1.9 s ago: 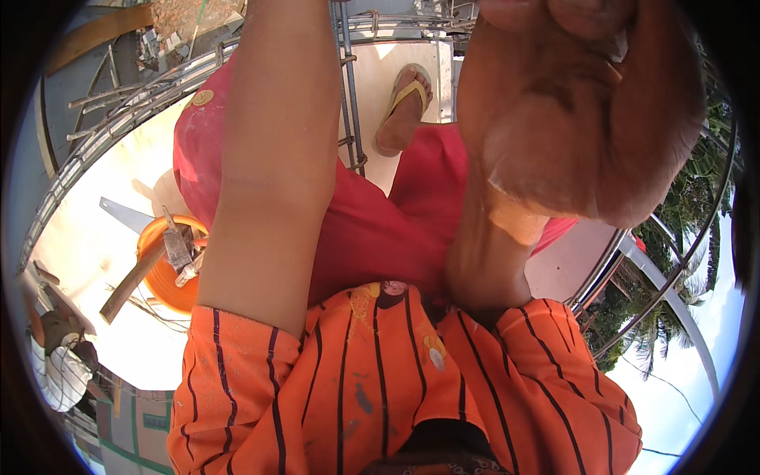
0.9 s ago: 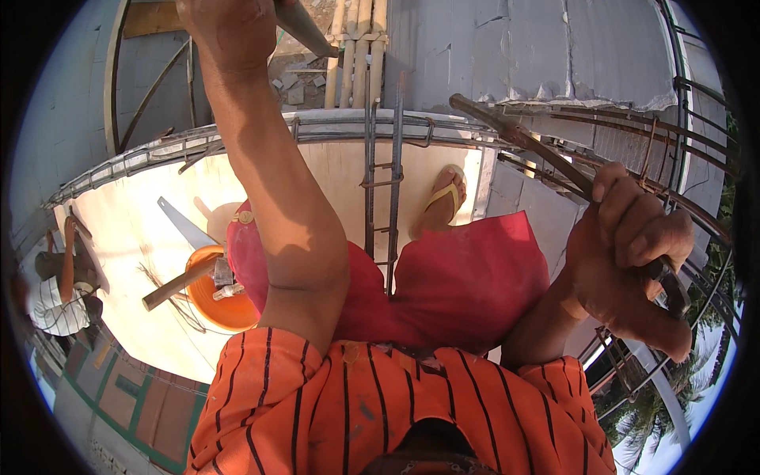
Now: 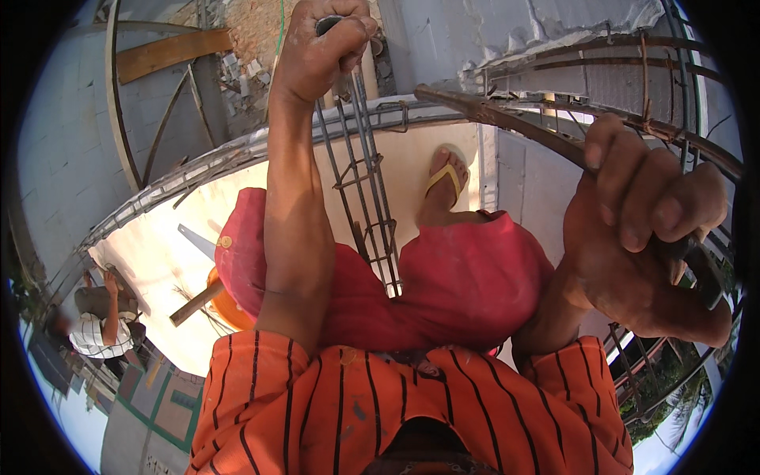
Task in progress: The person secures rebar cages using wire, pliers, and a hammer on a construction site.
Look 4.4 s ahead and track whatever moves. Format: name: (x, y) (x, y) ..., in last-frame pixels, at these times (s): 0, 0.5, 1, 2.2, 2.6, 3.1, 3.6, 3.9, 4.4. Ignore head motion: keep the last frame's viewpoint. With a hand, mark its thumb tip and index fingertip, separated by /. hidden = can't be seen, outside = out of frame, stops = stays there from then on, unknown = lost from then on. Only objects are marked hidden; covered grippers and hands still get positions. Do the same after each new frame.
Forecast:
grey metal pipe: (331, 31) (317, 76) (306, 83) (318, 73) (322, 68) (326, 75) (333, 77) (328, 78) (286, 9)
rusty rebar bending bar: (558, 141) (551, 144) (520, 135) (433, 38) (359, 31) (353, 21) outside outside outside
left hand: (350, 26)/(346, 45) (288, 36)/(289, 60) (261, 19)/(270, 31) outside outside outside outside/(314, 3) outside outside
right hand: (703, 359)/(666, 235) (690, 369)/(667, 248) (708, 344)/(663, 223) outside outside outside outside outside outside

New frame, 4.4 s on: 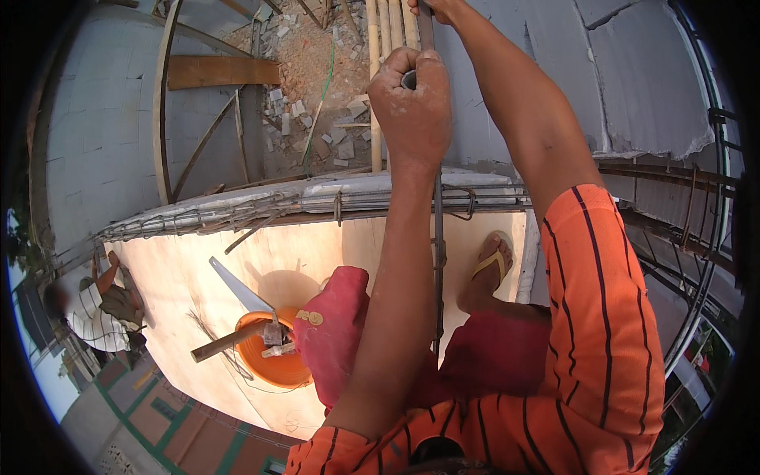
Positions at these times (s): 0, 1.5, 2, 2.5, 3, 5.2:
grey metal pipe: (410, 81) (417, 74) (421, 127) (424, 169) (425, 200) (298, 223)
rusty rebar bending bar: (426, 30) (463, 2) (467, 75) (457, 132) (458, 169) hidden
left hand: (428, 57)/(437, 76) (448, 42)/(457, 67) (418, 44)/(424, 63) (427, 45)/(434, 63) (418, 52)/(416, 59) (130, 133)/(188, 147)

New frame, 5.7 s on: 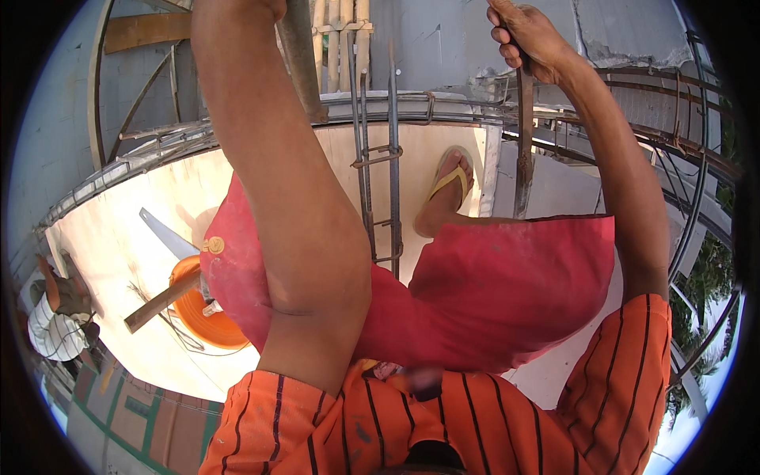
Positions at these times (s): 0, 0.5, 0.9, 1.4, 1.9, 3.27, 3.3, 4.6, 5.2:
grey metal pipe: (299, 53) (332, 81) (330, 136) (281, 186) (255, 186) (268, 179) stops
rusty rebar bending bar: (525, 113) (496, 160) (492, 166) (493, 141) stops
long narrow rebar cage: (379, 184) (379, 184) (379, 184) (378, 232) (387, 226) (353, 234) (354, 236) (378, 184) (381, 170)
left hand: outside outside (308, 76)/(319, 91) (343, 126)/(341, 134) (312, 153)/(307, 145) (341, 256)/(335, 263) (346, 260)/(337, 266) (394, 271)/(394, 265) (293, 190)/(289, 169)
right hand: outside/(504, 29) (475, 88)/(482, 96) (485, 95)/(498, 77) (391, 171)/(393, 182) (409, 174)/(407, 199) (394, 160)/(380, 176) (393, 158)/(376, 177) (391, 158)/(375, 161) (393, 154)/(375, 163)

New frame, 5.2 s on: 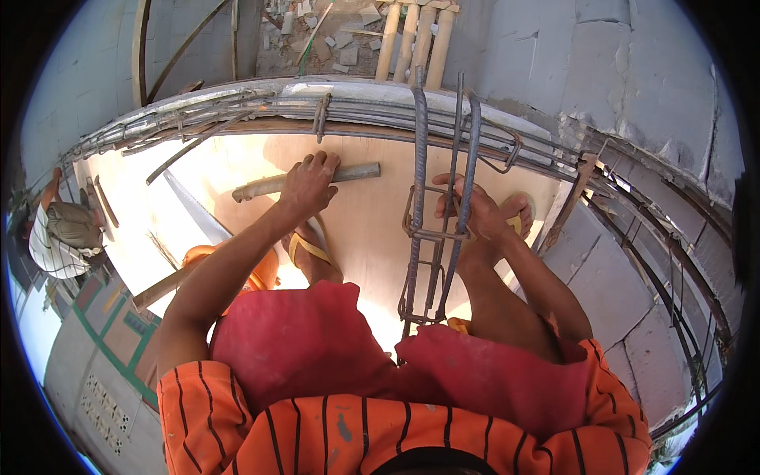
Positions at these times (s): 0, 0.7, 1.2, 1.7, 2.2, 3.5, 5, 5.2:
grey metal pipe: (306, 178) (318, 173) (345, 88) (413, 20) (401, 10) outside outside outside
rusty rebar bending bar: (572, 199) (572, 199) (572, 199) (572, 199) (572, 199) (565, 203) outside outside
long narrow rebar cage: (433, 232) (453, 232) (457, 230) (457, 222) (450, 220) (468, 223) stops
left hand: (332, 189)/(332, 166) (322, 189)/(329, 163) outside outside outside/(454, 15) outside/(514, 17) unknown
right hand: (454, 186)/(431, 187) (461, 237)/(442, 222) (445, 221)/(432, 223) (443, 215)/(434, 218) (438, 214)/(427, 216) (560, 203)/(577, 194) outside unknown

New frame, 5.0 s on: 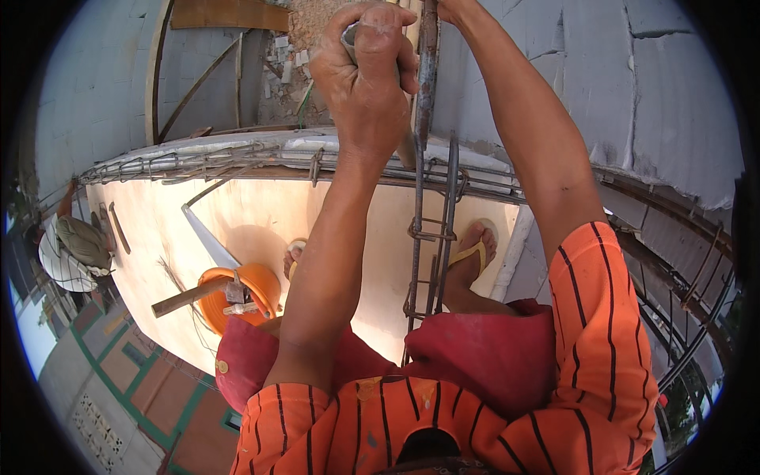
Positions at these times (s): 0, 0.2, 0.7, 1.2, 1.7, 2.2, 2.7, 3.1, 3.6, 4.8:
grey metal pipe: (392, 95) (388, 106) (361, 39) (397, 25) hidden hidden hidden hidden (369, 204) (474, 178)
rusty rebar bending bar: (427, 59) (428, 33) hidden hidden hidden hidden (507, 299) (544, 207) (631, 160) (635, 183)
left hand: (392, 19)/(411, 26) (393, 24)/(423, 12) (386, 4)/(398, 10) outside outside outside unknown

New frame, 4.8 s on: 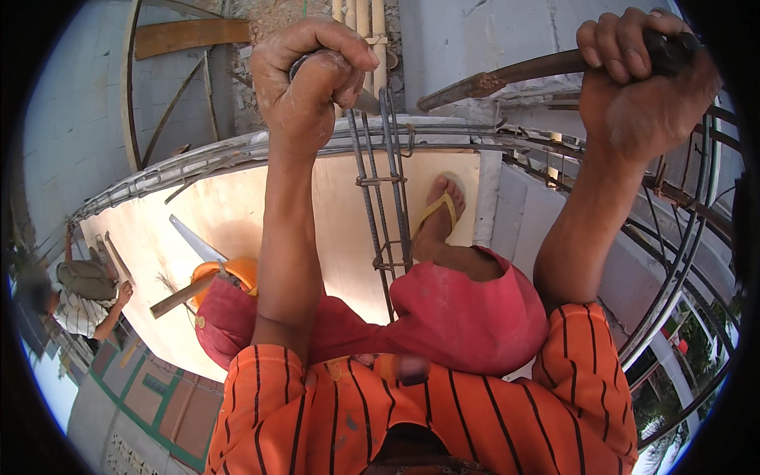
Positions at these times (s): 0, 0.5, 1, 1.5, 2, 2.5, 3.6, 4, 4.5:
grey metal pipe: (351, 95) (327, 76) (331, 58) (327, 64) (359, 74) (370, 97) (256, 132) (299, 138) (305, 104)
rusty rebar bending bar: (540, 67) (438, 48) (396, 46) (389, 39) (402, 31) (474, 94) (464, 10) (441, 28) (382, 51)
left hand: (331, 65)/(362, 61) (271, 22)/(292, 10) outside outside outside outside (187, 95)/(208, 78) (245, 111)/(267, 101) (244, 28)/(262, 26)

